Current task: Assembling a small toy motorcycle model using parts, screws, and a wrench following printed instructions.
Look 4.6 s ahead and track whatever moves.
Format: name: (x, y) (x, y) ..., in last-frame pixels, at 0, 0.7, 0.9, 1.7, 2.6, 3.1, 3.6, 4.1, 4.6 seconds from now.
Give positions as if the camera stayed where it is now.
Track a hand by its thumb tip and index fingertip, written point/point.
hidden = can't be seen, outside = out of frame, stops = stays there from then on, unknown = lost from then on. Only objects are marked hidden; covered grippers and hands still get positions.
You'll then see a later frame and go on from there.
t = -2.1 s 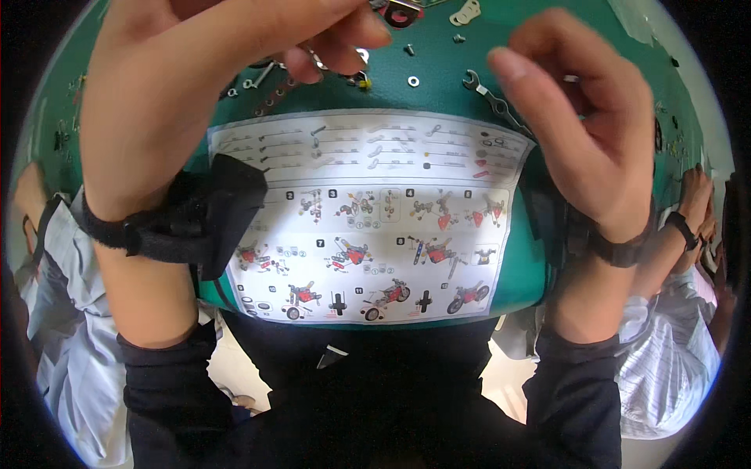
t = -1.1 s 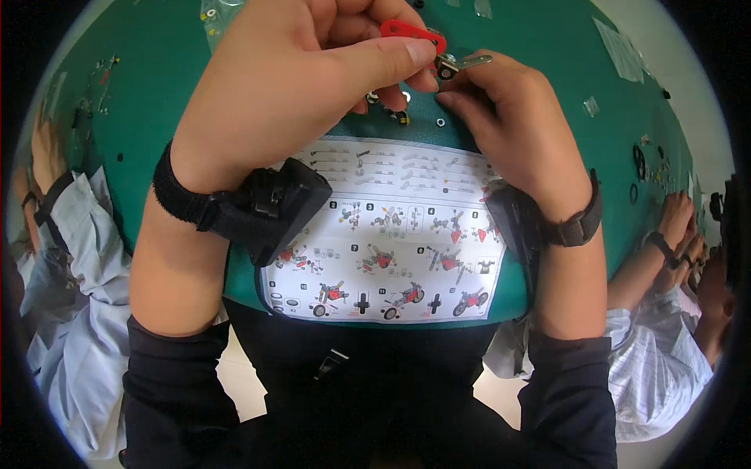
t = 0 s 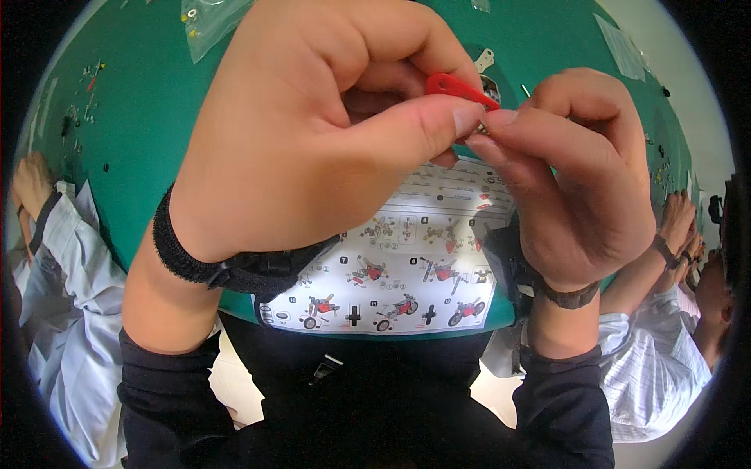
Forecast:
red plate and metal bracket assembly: (479, 96) (501, 106) (505, 105) (502, 119) (535, 177) (515, 202) (517, 162) (498, 152) (511, 166)
small silver screw: (481, 127) (505, 127) (516, 122) (493, 135) (524, 197) hidden hidden hidden hidden
left hand: (448, 108)/(444, 98) (460, 132)/(466, 107) (453, 138)/(459, 112) (445, 124)/(459, 104) (483, 223)/(485, 169) (486, 220)/(463, 188) (451, 175)/(454, 153) (425, 194)/(438, 172) (423, 186)/(438, 167)
right hand: (486, 145)/(503, 122) (503, 155)/(523, 130) (510, 150)/(531, 124) (493, 144)/(523, 125) (477, 244)/(553, 180) (459, 280)/(527, 177) (533, 180)/(512, 129) (517, 162)/(500, 125) (540, 169)/(517, 130)

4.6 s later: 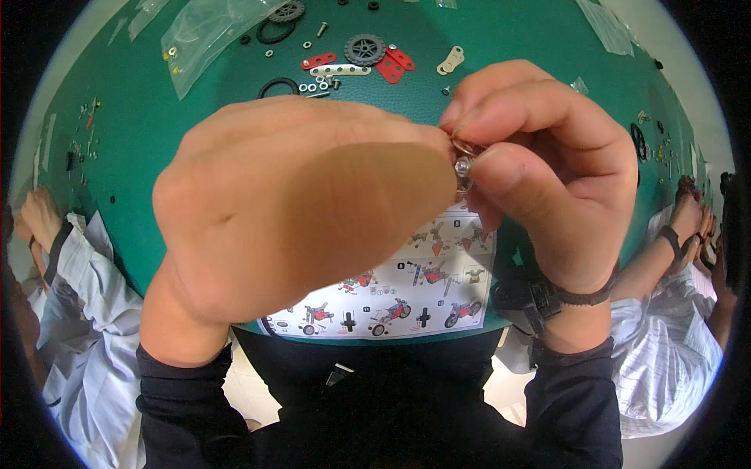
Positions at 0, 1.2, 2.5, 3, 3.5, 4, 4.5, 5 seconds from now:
red plate and metal bracket assembly: (464, 164) (461, 146) (467, 155) (468, 158) (471, 163) (470, 155) (447, 91) (461, 117)
small silver screw: hidden (458, 170) (462, 173) (462, 178) (455, 159) (447, 138) (438, 116) hidden
left hand: (386, 194)/(389, 176) (414, 187)/(416, 135) (359, 173)/(360, 148) (364, 189)/(363, 158) (351, 181)/(371, 164) (347, 169)/(371, 155) (354, 112)/(356, 75) (328, 129)/(332, 107)
right hand: (485, 164)/(466, 125) (486, 169)/(486, 132) (469, 173)/(478, 166) (471, 182)/(473, 170) (489, 177)/(494, 160) (522, 160)/(508, 108) (434, 126)/(421, 103) (512, 90)/(510, 65)

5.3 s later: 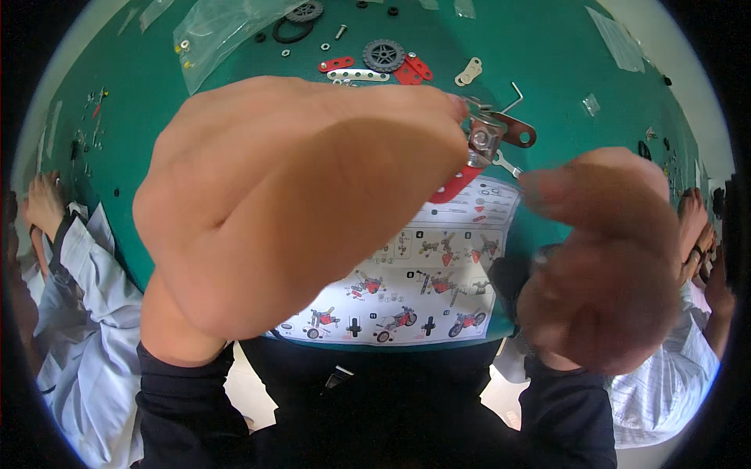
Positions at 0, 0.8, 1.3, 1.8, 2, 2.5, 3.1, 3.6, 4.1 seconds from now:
red plate and metal bracket assembly: (482, 143) (476, 131) (462, 137) (428, 121) (428, 125) (449, 104) (472, 123) (481, 139) (485, 142)
small silver nut: hidden (494, 199) hidden hidden hidden hidden (481, 147) hidden hidden
left hand: (370, 150)/(384, 137) (371, 154)/(412, 140) (378, 168)/(414, 154) (380, 123)/(398, 111) (382, 125)/(399, 114) (371, 119)/(394, 104) (375, 161)/(387, 140) (388, 156)/(420, 135) (373, 168)/(413, 139)
right hand: (555, 232)/(573, 223) (503, 198)/(519, 188) (481, 178)/(492, 169) (454, 130)/(451, 116) (451, 130)/(449, 114) (500, 144)/(496, 118) (471, 178)/(490, 159) (481, 182)/(495, 167) (486, 181)/(500, 163)

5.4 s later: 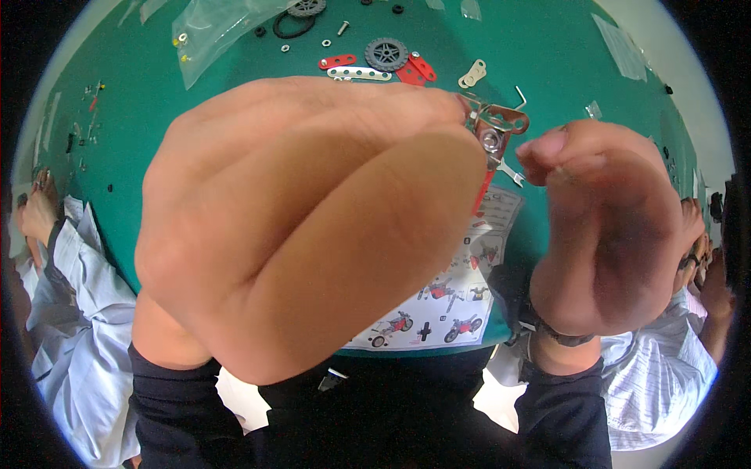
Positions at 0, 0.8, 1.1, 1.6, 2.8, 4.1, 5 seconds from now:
red plate and metal bracket assembly: (492, 142) (490, 144) (489, 139) (491, 131) (507, 131) (500, 166) (498, 146)
left hand: (349, 168)/(411, 139) (363, 193)/(437, 147) (372, 194)/(427, 148) (368, 174)/(411, 146) (375, 162)/(414, 140) (353, 224)/(400, 183) (394, 165)/(415, 145)
right hand: (558, 171)/(573, 146) (505, 174)/(520, 160) (502, 173)/(515, 150) (502, 190)/(510, 147) (506, 191)/(535, 138) (474, 227)/(514, 181) (476, 224)/(498, 166)

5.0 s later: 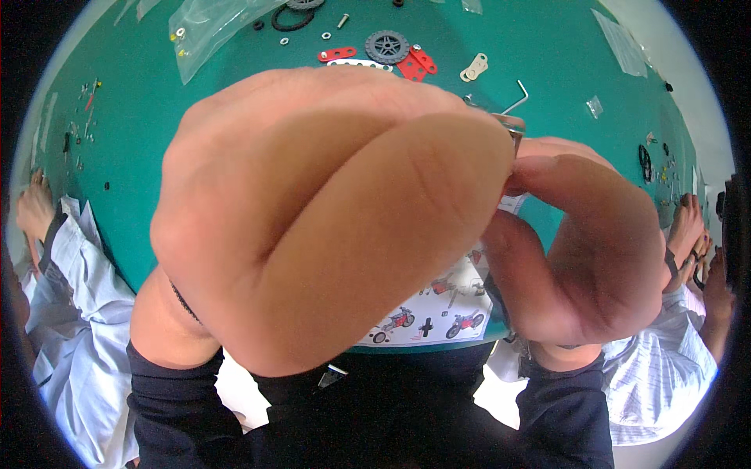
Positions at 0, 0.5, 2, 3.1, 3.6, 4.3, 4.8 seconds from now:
red plate and metal bracket assembly: (514, 138) (495, 148) (451, 80) (431, 55) (465, 77) (472, 83) (479, 92)
small silver screw: hidden hidden (452, 100) (434, 80) hidden hidden hidden
small silver nut: hidden (495, 157) (460, 80) hidden (468, 82) (475, 92) hidden
L-shaped hex key: (520, 101) (520, 101) (520, 101) (476, 133) (455, 149) (474, 153) (475, 161)
left hand: (406, 156)/(429, 134) (410, 145)/(420, 128) (387, 97)/(398, 70) (371, 65)/(392, 43) (442, 70)/(452, 28) (389, 96)/(394, 65) (396, 109)/(409, 75)
right hand: (488, 217)/(516, 158) (502, 201)/(537, 148) (591, 119)/(580, 91) (488, 164)/(464, 133) (456, 188)/(420, 157) (473, 199)/(431, 165) (474, 198)/(433, 166)

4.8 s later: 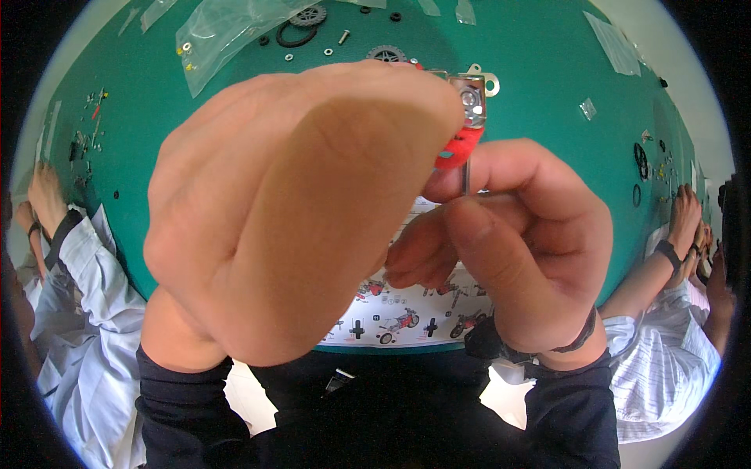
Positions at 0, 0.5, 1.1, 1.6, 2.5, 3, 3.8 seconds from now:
red plate and metal bracket assembly: (469, 113) (473, 113) (481, 121) (491, 145) (486, 136) stops
left hand: (394, 130)/(405, 100) (398, 141)/(392, 101) (388, 151)/(397, 112) (396, 196)/(431, 127) (371, 149)/(409, 126) (401, 144)/(411, 121) (400, 142)/(428, 120)
right hand: (467, 210)/(429, 182) (465, 217)/(430, 183) (461, 221)/(446, 169) (467, 238)/(471, 205) (484, 192)/(450, 199) (489, 194)/(450, 202) (484, 187)/(456, 171)

